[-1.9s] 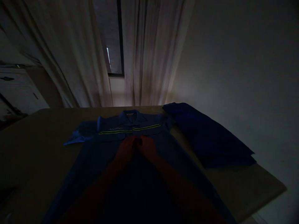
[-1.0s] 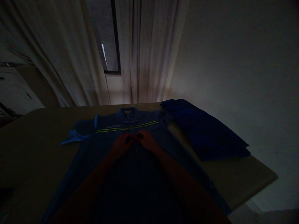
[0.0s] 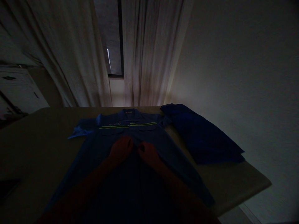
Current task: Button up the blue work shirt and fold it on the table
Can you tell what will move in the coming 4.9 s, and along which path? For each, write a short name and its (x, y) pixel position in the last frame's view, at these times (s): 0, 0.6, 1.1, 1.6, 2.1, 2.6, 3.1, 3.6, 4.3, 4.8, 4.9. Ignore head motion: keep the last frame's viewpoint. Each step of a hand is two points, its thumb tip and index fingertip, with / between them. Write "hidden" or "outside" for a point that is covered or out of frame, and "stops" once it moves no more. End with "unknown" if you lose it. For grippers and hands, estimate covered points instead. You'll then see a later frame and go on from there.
left hand: (132, 141)/(132, 143) (132, 156)/(131, 154) (131, 156)/(133, 154) (129, 156)/(133, 155) (133, 154)/(133, 155) (132, 153)/(134, 154) (132, 153)/(134, 153) (132, 152)/(133, 152) (131, 153)/(132, 151) (134, 150)/(136, 147) (134, 150)/(138, 144)
right hand: (139, 149)/(137, 149) (137, 154)/(136, 151) (136, 155)/(134, 153) (136, 154)/(133, 152) (135, 155)/(135, 154) (137, 153)/(135, 152) (135, 154)/(136, 152) (135, 153)/(135, 151) (133, 149)/(134, 150) (137, 144)/(137, 144) (135, 149)/(137, 149)

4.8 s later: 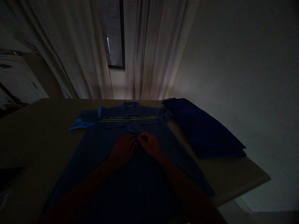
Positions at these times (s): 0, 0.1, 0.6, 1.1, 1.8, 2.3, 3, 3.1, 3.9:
blue work shirt with yellow stripes: (134, 152) (135, 153) (135, 149) (134, 146) (133, 146) (132, 146) stops
left hand: (135, 143)/(138, 141) (135, 143)/(139, 137) (135, 149)/(134, 150) (133, 160)/(136, 161) (130, 162)/(133, 165) (129, 162)/(133, 165) (129, 160)/(134, 162) stops
right hand: (139, 138)/(139, 138) (136, 142)/(139, 142) (144, 158)/(140, 156) (139, 159)/(139, 158) (137, 162)/(137, 160) (137, 162)/(135, 160) (142, 157)/(140, 155) (140, 163)/(138, 159) (137, 162)/(136, 160)

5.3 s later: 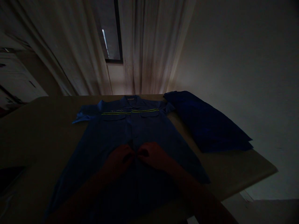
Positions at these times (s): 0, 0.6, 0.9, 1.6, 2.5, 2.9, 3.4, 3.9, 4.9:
left hand: (132, 156)/(135, 157) (133, 157)/(135, 158) (132, 153)/(134, 153) (135, 156)/(136, 155) (131, 155)/(134, 156) (130, 154)/(134, 152) (131, 154)/(133, 154) (130, 155)/(133, 153) (132, 152)/(131, 150)
right hand: (139, 157)/(136, 156) (135, 161)/(138, 155) (144, 151)/(139, 150) (143, 152)/(143, 151) (139, 153)/(136, 155) (137, 153)/(136, 152) (138, 153)/(136, 152) (138, 155)/(137, 153) (137, 154)/(134, 154)

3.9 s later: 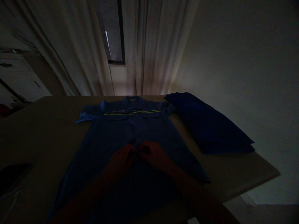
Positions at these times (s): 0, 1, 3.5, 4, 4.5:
blue work shirt with yellow stripes: (134, 142) (133, 142) (133, 151) (133, 148) (133, 148)
right hand: (139, 155)/(138, 153) (139, 154)/(136, 154) (174, 110)/(175, 113) (160, 107)/(158, 103) (152, 108)/(150, 106)

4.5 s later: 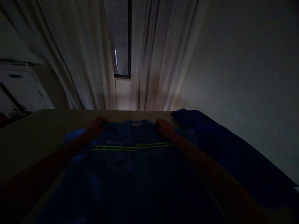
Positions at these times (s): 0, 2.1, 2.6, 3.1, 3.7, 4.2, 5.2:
blue work shirt with yellow stripes: (134, 183) (128, 197) (128, 198) (129, 198) (137, 192) (135, 191) (130, 186)
right hand: (158, 128)/(156, 125) (116, 172)/(117, 154) (116, 171)/(117, 154) (117, 171)/(117, 155) (186, 134)/(193, 133) (193, 143)/(192, 137) (191, 142)/(193, 139)

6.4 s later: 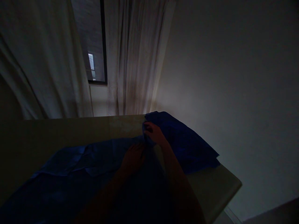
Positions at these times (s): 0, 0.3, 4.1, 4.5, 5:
blue work shirt with yellow stripes: (102, 184) (101, 184) (96, 197) (99, 196) (199, 198)
left hand: (144, 153)/(147, 145) (146, 154)/(146, 152) unknown
right hand: (146, 131)/(145, 124) (145, 130)/(144, 127) (162, 174)/(161, 160) (147, 164)/(148, 158) (225, 171)/(218, 165)

